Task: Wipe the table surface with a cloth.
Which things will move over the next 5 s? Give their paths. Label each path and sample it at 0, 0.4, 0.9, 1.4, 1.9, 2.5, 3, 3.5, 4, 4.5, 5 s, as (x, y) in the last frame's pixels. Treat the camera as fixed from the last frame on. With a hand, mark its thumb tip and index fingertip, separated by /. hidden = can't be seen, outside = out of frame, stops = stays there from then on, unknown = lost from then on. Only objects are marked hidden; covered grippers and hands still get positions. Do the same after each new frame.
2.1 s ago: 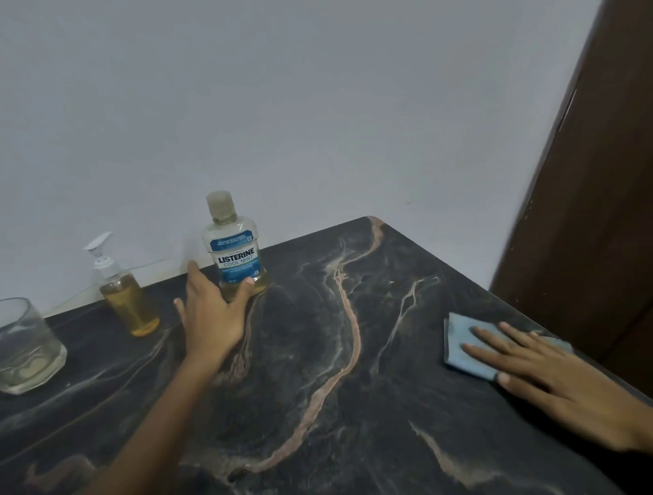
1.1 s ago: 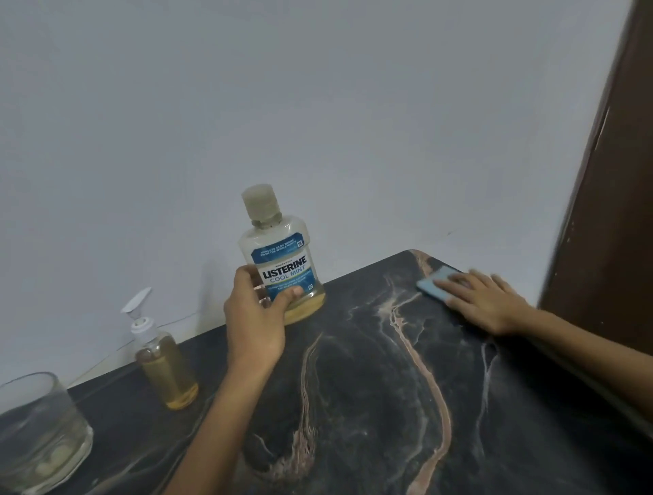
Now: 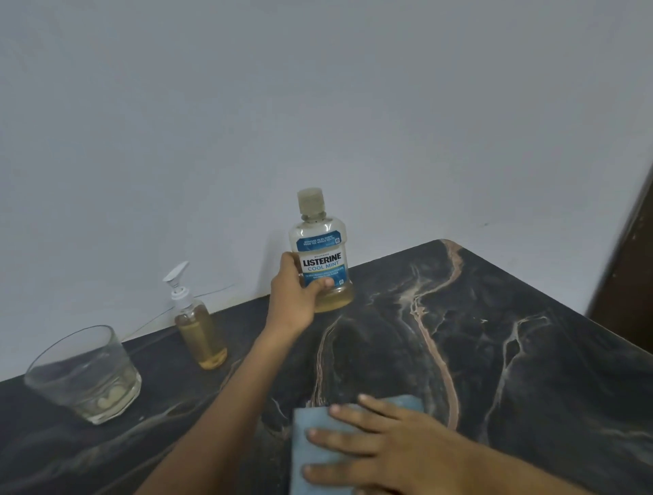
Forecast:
blue cleaning cloth: (357, 449) (435, 341) (304, 448) (236, 338) (253, 352) (288, 424) outside (127, 377) (44, 437) outside (82, 478)
Listerine mouthwash bottle: (320, 255) (333, 274) (327, 277) stops
small pump bottle of amber liquid: (198, 327) (198, 327) (198, 327) (134, 291) (181, 293) (240, 317) stops
clear drinking glass: (87, 376) (87, 376) (87, 376) (87, 376) (87, 376) (87, 376) (87, 376) outside outside outside outside
left hand: (329, 276)/(311, 258) (341, 297)/(322, 280) (230, 323)/(150, 322) (161, 284)/(134, 282) (206, 294)/(185, 280) (259, 322)/(241, 305) (117, 357)/outside outside outside outside outside
right hand: (355, 464)/(326, 452) (425, 354)/(398, 329) (281, 474)/(256, 440) (206, 348)/(202, 321) (216, 366)/(208, 337) (267, 468)/(217, 455) outside/(200, 474) (77, 394)/(95, 355) (5, 460)/outside outside outside/(20, 469)

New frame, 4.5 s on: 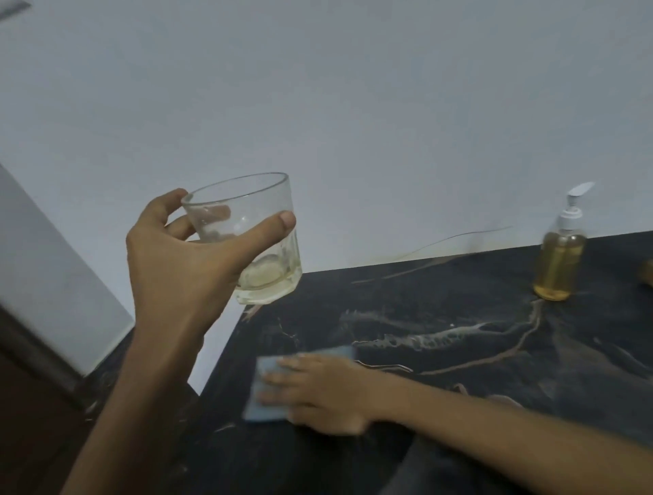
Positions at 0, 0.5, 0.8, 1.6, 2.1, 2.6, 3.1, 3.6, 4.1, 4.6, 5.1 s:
blue cleaning cloth: (298, 384) (431, 355) (551, 357) (511, 324) (454, 321) (455, 341) (443, 343) (560, 438) (550, 444) (566, 450) (397, 397)
clear drinking glass: (248, 238) (349, 261) (402, 272) (396, 271) (373, 270) (380, 262) (390, 255) (426, 271) (436, 271) stops
left hand: (279, 211)/(187, 181) (386, 240)/(304, 221) (437, 258)/(367, 244) (427, 259)/(366, 253) (406, 260)/(341, 245) (413, 256)/(351, 236) (425, 247)/(361, 224) (460, 263)/(396, 242) (469, 267)/(403, 245) (472, 282)/(383, 262) (426, 462)/(420, 429)
right hand: (283, 404)/(257, 380) (409, 369)/(383, 333) (526, 372)/(488, 334) (476, 331)/(456, 296) (413, 319)/(423, 289) (420, 353)/(413, 310) (416, 354)/(399, 311) (534, 438)/(491, 398) (528, 447)/(480, 423) (522, 493)/(468, 400) (402, 372)/(385, 336)

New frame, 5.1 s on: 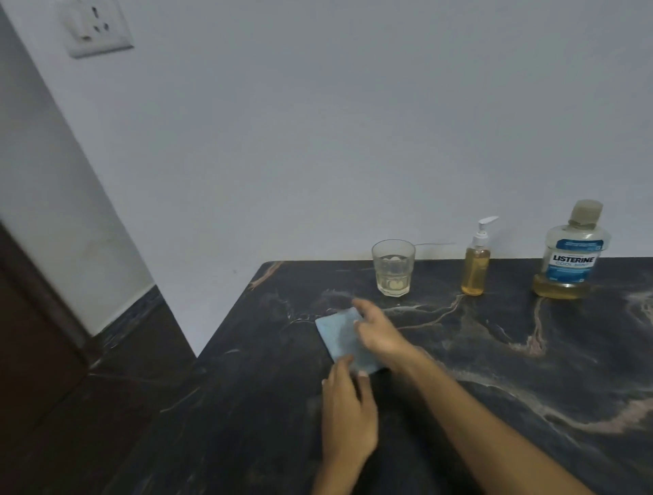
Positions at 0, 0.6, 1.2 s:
blue cleaning cloth: (351, 341) (314, 300) (311, 285)
left hand: (358, 368)/(359, 353) (307, 326)/(305, 296) (305, 299)/(298, 283)
right hand: (356, 324)/(350, 302) (327, 325)/(319, 302) (314, 302)/(317, 280)

